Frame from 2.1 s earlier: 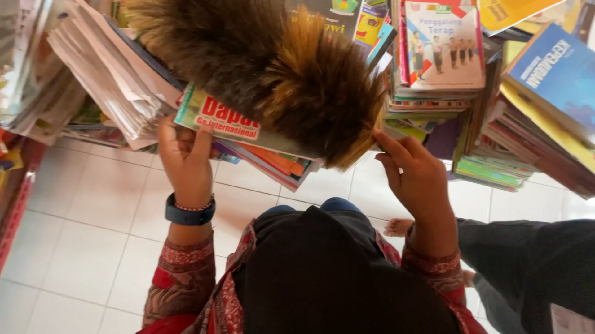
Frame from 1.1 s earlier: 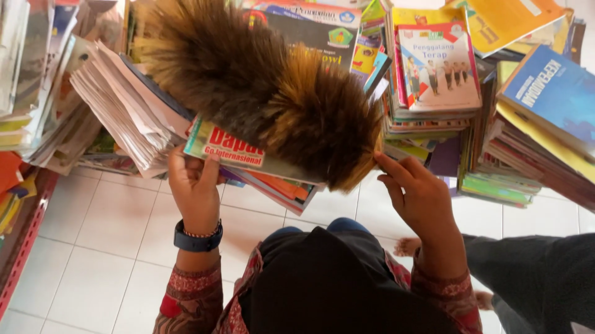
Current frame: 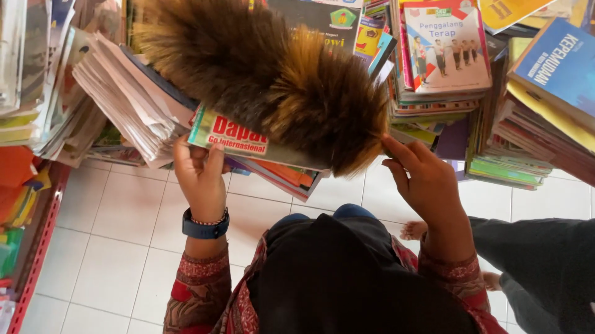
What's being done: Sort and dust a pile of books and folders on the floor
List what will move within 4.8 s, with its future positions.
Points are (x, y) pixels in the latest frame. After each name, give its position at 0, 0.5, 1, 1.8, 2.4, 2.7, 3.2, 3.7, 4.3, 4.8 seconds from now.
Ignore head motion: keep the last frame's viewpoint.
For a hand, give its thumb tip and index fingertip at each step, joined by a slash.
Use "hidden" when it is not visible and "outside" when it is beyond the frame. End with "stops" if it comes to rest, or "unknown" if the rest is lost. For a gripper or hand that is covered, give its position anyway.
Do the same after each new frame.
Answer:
brown feather duster: (274, 83) (251, 58) (161, 35) (241, 49) outside outside outside stops
green and black Kasus BLH magazine: (253, 132) (260, 118) (265, 80) (285, 48) (343, 42) (447, 24) (552, 60) outside outside outside
purple Faktual magazine: hidden hidden hidden hidden (254, 58) (254, 58) (303, 49) (295, 54) outside outside
left hand: (218, 142)/(203, 134) (225, 154)/(212, 143) (217, 136)/(222, 134) (239, 118)/(236, 119) (313, 90)/(306, 96) (386, 104)/(375, 106) (288, 69)/(225, 52) (245, 57)/(220, 47) outside (213, 28)/(191, 2)
right hand: (384, 161)/(382, 139) (414, 155)/(410, 131) (410, 126)/(395, 107) (408, 101)/(401, 94) (459, 78)/(474, 51) (445, 68)/(463, 47) (533, 64)/(512, 54) (496, 54)/(509, 36) outside outside

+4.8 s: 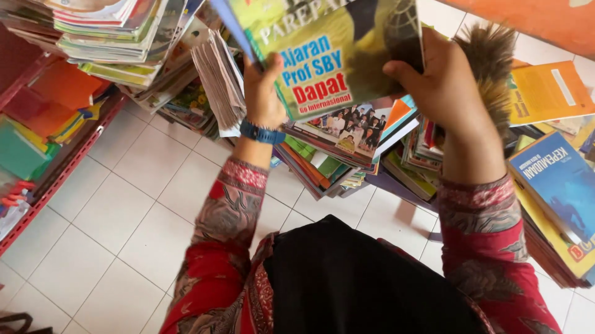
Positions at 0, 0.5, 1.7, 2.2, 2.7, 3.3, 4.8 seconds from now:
green and black Kasus BLH magazine: (330, 32) (329, 38) (401, 53) (508, 96) (388, 127) (505, 110) (472, 119)
Dunia Pendidikan magazine with group photo: (346, 125) (346, 125) (346, 125) (346, 125) (346, 125) (350, 111) (333, 106)
left hand: (280, 59)/(269, 33) (276, 67)/(277, 52) (336, 83)/(342, 67) (328, 165)/(328, 108) (318, 182)/(328, 168) (323, 135)/(290, 100) (281, 139)/(271, 117)
right hand: (394, 70)/(395, 48) (385, 85)/(383, 38) (387, 114)/(405, 95) (511, 165)/(526, 148) (397, 215)/(409, 165) (515, 189)/(534, 172) (470, 72)/(482, 56)

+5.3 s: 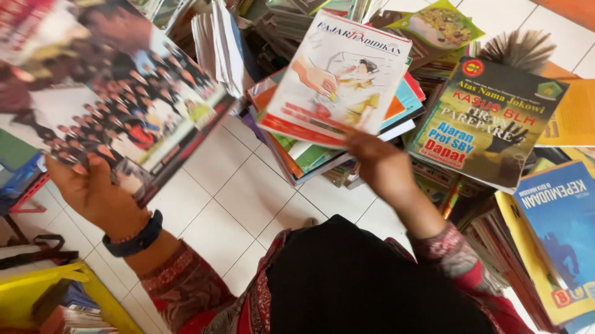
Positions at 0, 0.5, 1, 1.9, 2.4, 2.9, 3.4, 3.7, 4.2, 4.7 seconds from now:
brown feather duster: (513, 51) (513, 51) (513, 51) (513, 51) (492, 185) outside (346, 134) (382, 88) (333, 138) (407, 65)
green and black Kasus BLH magazine: (488, 122) (488, 122) (488, 122) (488, 122) (517, 128) (489, 112) (478, 123) stops
Dunia Pendidikan magazine with group photo: (102, 93) (122, 111) (132, 116) outside outside stops
white Fajar Pendidikan magazine: (337, 82) (349, 93) (351, 96) (351, 96) (351, 96) (351, 96) (348, 78) (338, 108) (355, 80) (353, 92)
left hand: (95, 158)/(65, 136) (111, 174)/(91, 150) (118, 177)/(106, 156) (455, 193)/(460, 155) (457, 150)/(471, 141) (446, 147)/(465, 137) (318, 158)/(296, 156) (298, 155)/(286, 155) (284, 142)/(275, 145) (291, 135)/(278, 133)
right hand: (353, 151)/(348, 140) (386, 171)/(386, 153) (439, 193)/(463, 204) outside (452, 212)/(481, 207) (594, 207)/outside (459, 196)/(451, 171) (453, 172)/(448, 150) (439, 171)/(428, 151) (463, 137)/(458, 120)

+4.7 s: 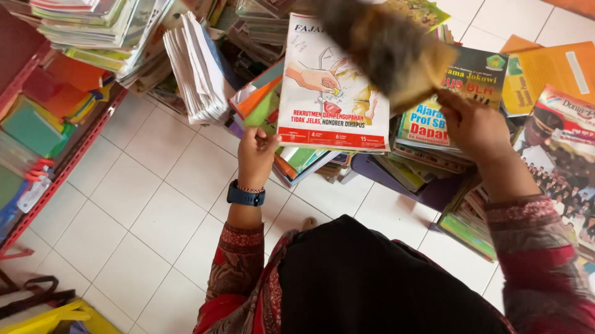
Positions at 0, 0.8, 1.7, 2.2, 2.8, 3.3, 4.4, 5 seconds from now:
brown feather duster: (381, 51) (518, 73) (525, 71) outside outside (315, 124) (316, 112) outside
white Fajar Pendidikan magazine: (333, 85) (338, 86) (468, 111) (454, 89) (458, 97) stops
Lintas Pendidikan magazine with portrait: (383, 50) (383, 50) (383, 50) (383, 50) (315, 96) (320, 73) (326, 80) (433, 94)
left hand: (279, 137)/(266, 137) (294, 136)/(288, 127) (417, 127)/(414, 103) (403, 133)/(396, 107) (304, 124)/(273, 111) (270, 122)/(270, 104) (273, 134)/(278, 110) (387, 154)/(387, 84)
right hand: (444, 111)/(438, 96) (491, 153)/(514, 126) (510, 151)/(527, 115) outside outside (402, 179)/(397, 164) (390, 148)/(383, 135) outside

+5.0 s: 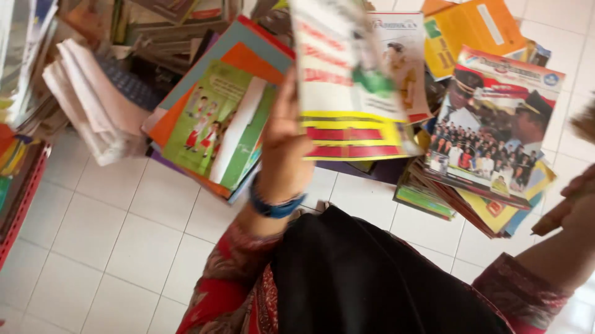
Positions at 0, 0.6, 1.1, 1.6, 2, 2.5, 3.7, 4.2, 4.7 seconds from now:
brown feather duster: (586, 125) outside outside (560, 148) (517, 121) (320, 86) (249, 167) (257, 157) (362, 55)
Dunia Pendidikan magazine with group photo: (493, 125) (537, 98) (559, 84) (432, 71) (431, 79) hidden hidden hidden hidden
Lintas Pendidikan magazine with portrait: (349, 74) (508, 135) (504, 118) (385, 83) (379, 89) stops
green booklet with schoolchildren: (221, 122) (221, 122) (221, 122) (221, 122) (221, 122) (239, 131) (255, 104) (255, 107) (246, 130)
left hand: (316, 144)/(298, 74) (461, 158)/(447, 135) (456, 140)/(460, 126) (346, 99)/(330, 84) (306, 139)/(282, 128) (279, 178)/(277, 158) (255, 193)/(252, 196) (256, 195)/(255, 192) (250, 183)/(241, 174)
right hand: (566, 165)/(561, 173) (557, 214)/(559, 218) (555, 209)/(559, 207) (555, 187)/(560, 182) (515, 165)/(522, 164) (374, 154)/(378, 146) (359, 180)/(342, 159) (357, 188)/(343, 167) (400, 114)/(396, 98)

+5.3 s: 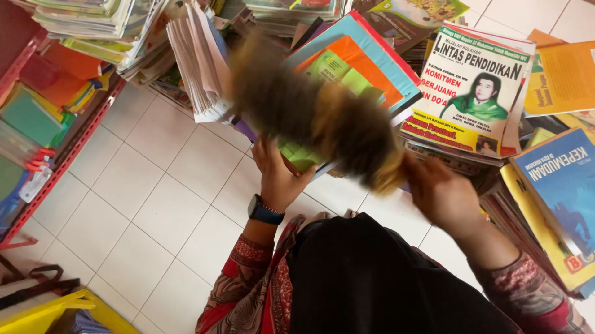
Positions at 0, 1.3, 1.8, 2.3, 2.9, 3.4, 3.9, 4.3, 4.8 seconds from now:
brown feather duster: (321, 116) (484, 100) (484, 100) (484, 100) (461, 94) (432, 92) (323, 141) outside outside
green booklet with schoolchildren: (330, 83) (389, 95) (498, 145) (564, 176) (570, 181) stops
orange book with cloud title: (358, 58) (358, 58) (327, 90) (316, 88) (315, 95) (317, 109) (301, 90) (314, 114) (510, 74)
left hand: (315, 164)/(283, 131) (351, 162)/(340, 149) (343, 142)/(330, 107) (308, 135)/(308, 118) (273, 130)/(277, 134) (286, 168)/(260, 142) (267, 162)/(256, 142) (259, 161)/(269, 125) (449, 111)/(451, 84)
right hand: (416, 168)/(410, 149) (453, 175)/(489, 115) unknown

